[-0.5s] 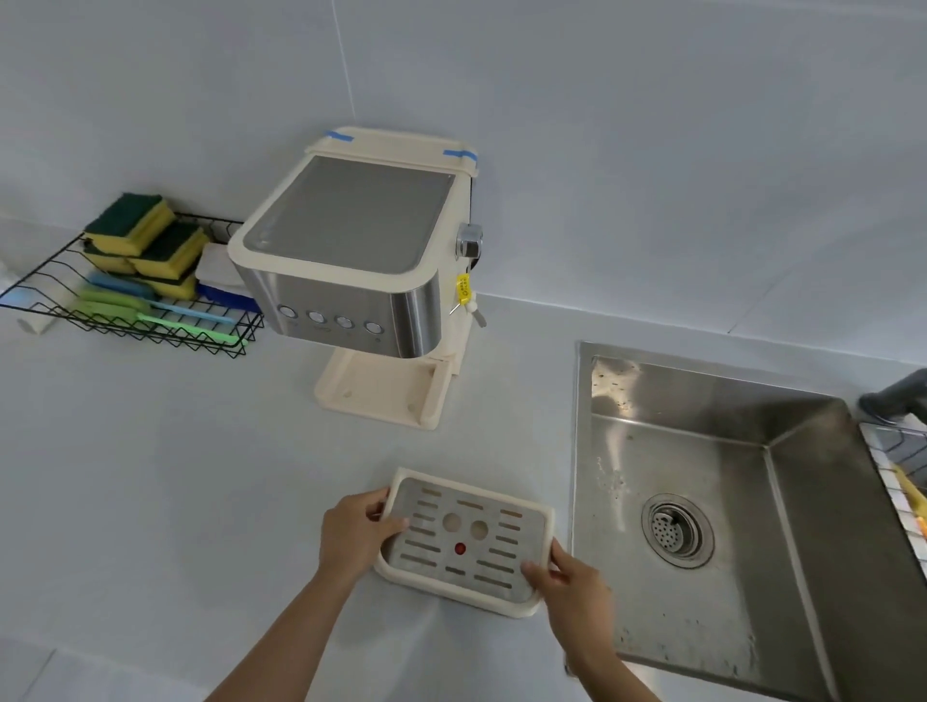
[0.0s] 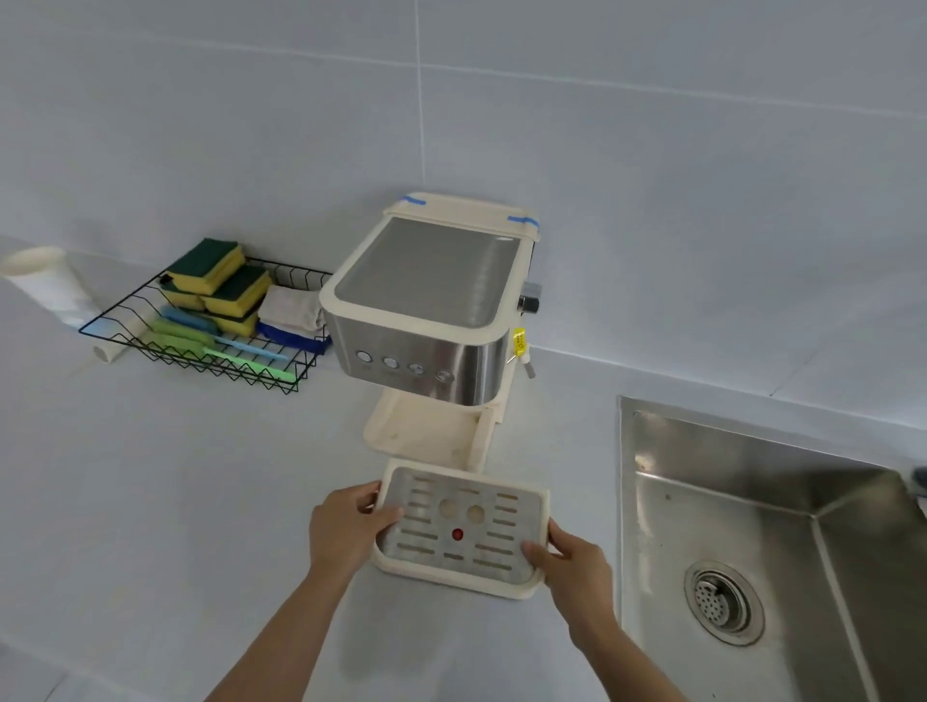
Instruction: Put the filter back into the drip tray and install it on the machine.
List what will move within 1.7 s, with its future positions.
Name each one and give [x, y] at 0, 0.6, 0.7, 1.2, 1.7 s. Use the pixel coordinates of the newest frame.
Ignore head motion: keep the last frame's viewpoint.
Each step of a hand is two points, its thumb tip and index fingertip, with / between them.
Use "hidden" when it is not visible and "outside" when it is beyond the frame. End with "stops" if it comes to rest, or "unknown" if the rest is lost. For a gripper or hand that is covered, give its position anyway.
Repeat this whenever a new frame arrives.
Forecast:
cream drip tray with slotted metal grate: [461, 528] [416, 445] [416, 441] [421, 449] [427, 433]
left hand: [402, 509]/[400, 492] [368, 420]/[363, 428] [369, 419]/[364, 427] [379, 430]/[375, 436] [387, 412]/[359, 418]
right hand: [526, 544]/[535, 513] [466, 466]/[476, 451] [466, 463]/[470, 450] [467, 466]/[471, 459] [476, 447]/[485, 455]

